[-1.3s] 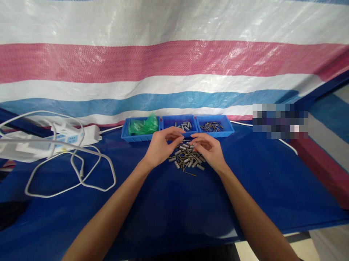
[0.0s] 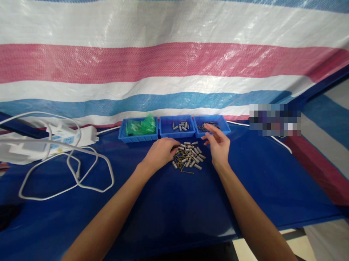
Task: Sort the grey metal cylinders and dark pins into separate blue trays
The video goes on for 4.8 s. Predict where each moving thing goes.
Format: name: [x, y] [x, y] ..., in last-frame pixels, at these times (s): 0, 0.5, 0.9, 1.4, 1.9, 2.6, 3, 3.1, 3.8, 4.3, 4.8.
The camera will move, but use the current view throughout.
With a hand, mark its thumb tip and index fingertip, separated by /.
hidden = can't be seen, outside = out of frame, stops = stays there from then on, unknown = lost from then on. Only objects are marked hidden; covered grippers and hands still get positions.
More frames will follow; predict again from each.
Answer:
thin metal pin: hidden hidden [192, 139] [186, 146] [187, 143] [187, 144] [188, 141] [188, 141] [190, 141] [191, 142] [187, 143]
left hand: [177, 149]/[181, 146] [175, 144]/[178, 145] [183, 141]/[183, 139] [186, 138]/[180, 148] [187, 141]/[181, 147] [185, 144]/[183, 146] [183, 141]/[183, 147] [180, 143]/[180, 146] [170, 146]/[174, 146] [182, 142]/[182, 140] [183, 138]/[182, 138]
right hand: [206, 133]/[207, 126] [201, 135]/[199, 133] [195, 138]/[193, 135] [186, 147]/[187, 140] [189, 143]/[189, 140] [189, 143]/[188, 142] [191, 141]/[190, 139] [195, 137]/[195, 134] [201, 135]/[203, 129] [194, 139]/[194, 134] [190, 144]/[188, 139]

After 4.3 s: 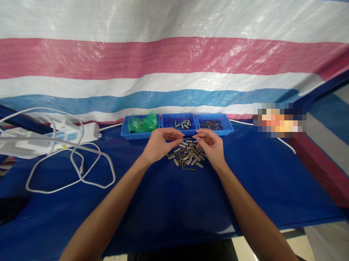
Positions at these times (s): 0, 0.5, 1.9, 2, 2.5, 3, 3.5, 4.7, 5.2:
left hand: [184, 140]/[184, 138] [185, 136]/[184, 136] [181, 147]/[186, 147] [180, 147]/[185, 147] [174, 145]/[180, 146] [175, 142]/[181, 141] [183, 144]/[187, 139] [183, 145]/[184, 140] [177, 147]/[184, 147]
right hand: [196, 137]/[196, 132] [192, 142]/[190, 137] [205, 131]/[205, 127] [207, 130]/[209, 124] [203, 132]/[203, 127] [202, 133]/[201, 128] [195, 138]/[193, 134] [189, 143]/[189, 140] [200, 135]/[203, 124]

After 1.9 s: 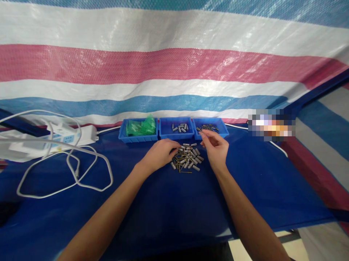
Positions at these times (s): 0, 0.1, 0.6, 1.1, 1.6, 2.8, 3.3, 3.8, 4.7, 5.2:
thin metal pin: hidden hidden [195, 144] [195, 145] [189, 142] [184, 146] [194, 144] [192, 144] [190, 144] [183, 147]
left hand: [178, 151]/[183, 150] [177, 150]/[183, 151] [172, 149]/[177, 149] [172, 145]/[179, 144] [180, 147]/[184, 143] [180, 148]/[181, 143] [175, 150]/[181, 150] [172, 150]/[175, 150] [177, 146]/[181, 146] [181, 142]/[181, 142]
right hand: [201, 135]/[202, 131] [203, 134]/[205, 128] [200, 136]/[200, 131] [198, 137]/[198, 132] [191, 142]/[190, 138] [186, 147]/[186, 144] [197, 139]/[200, 128] [193, 141]/[192, 136] [191, 142]/[190, 138] [183, 149]/[183, 141]

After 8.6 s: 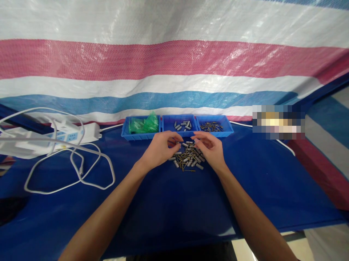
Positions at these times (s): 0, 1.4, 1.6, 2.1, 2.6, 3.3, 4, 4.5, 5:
left hand: [181, 145]/[183, 143] [180, 154]/[182, 153] [178, 155]/[182, 152] [179, 149]/[182, 148] [184, 135]/[182, 137] [186, 145]/[184, 139] [176, 156]/[180, 154] [173, 153]/[179, 152] [178, 148]/[183, 144]
right hand: [194, 140]/[194, 134] [189, 143]/[188, 133] [191, 143]/[188, 134] [191, 143]/[189, 137] [190, 143]/[188, 138] [187, 147]/[187, 141] [192, 141]/[192, 133] [192, 141]/[191, 135] [191, 142]/[190, 137]

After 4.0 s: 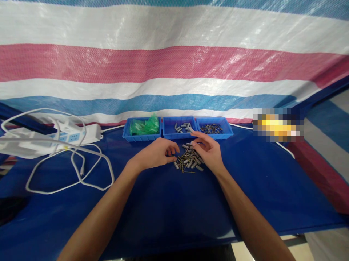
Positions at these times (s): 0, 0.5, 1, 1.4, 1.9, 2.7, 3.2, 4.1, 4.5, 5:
thin metal pin: [190, 144] [190, 144] [190, 145] [185, 147] [187, 147] [192, 144] [191, 142] [188, 145] [191, 141] [197, 143]
grey metal cylinder: hidden hidden [179, 149] [184, 145] [186, 145] hidden hidden hidden hidden hidden
dark metal pin: hidden hidden hidden hidden hidden [179, 149] [179, 143] [185, 144] hidden hidden
left hand: [176, 158]/[180, 155] [174, 155]/[180, 153] [178, 150]/[183, 146] [184, 145]/[185, 137] [187, 147]/[185, 140] [172, 149]/[176, 150] [177, 144]/[181, 139] [182, 144]/[188, 137] [183, 145]/[186, 139] [175, 150]/[180, 150]
right hand: [192, 143]/[192, 134] [192, 143]/[191, 137] [191, 144]/[190, 139] [187, 150]/[187, 143] [189, 148]/[188, 143] [194, 141]/[193, 135] [192, 143]/[191, 138] [190, 146]/[189, 143] [194, 141]/[194, 138] [200, 138]/[202, 128]

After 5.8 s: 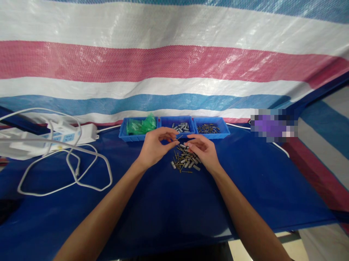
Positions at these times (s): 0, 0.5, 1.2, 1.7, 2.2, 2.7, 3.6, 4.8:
thin metal pin: [186, 144] [186, 144] [185, 147] [191, 145] [196, 143] [195, 143] [184, 145] [194, 144]
left hand: [180, 142]/[179, 134] [180, 139]/[181, 132] [184, 143]/[183, 135] [177, 147]/[178, 148] [176, 151]/[179, 150] [178, 151]/[177, 153] [179, 144]/[180, 144] [177, 145]/[183, 143]
right hand: [188, 144]/[188, 138] [189, 144]/[188, 137] [186, 148]/[186, 145] [199, 136]/[201, 130] [198, 136]/[199, 131] [197, 136]/[196, 133] [186, 146]/[186, 143] [197, 138]/[197, 133]

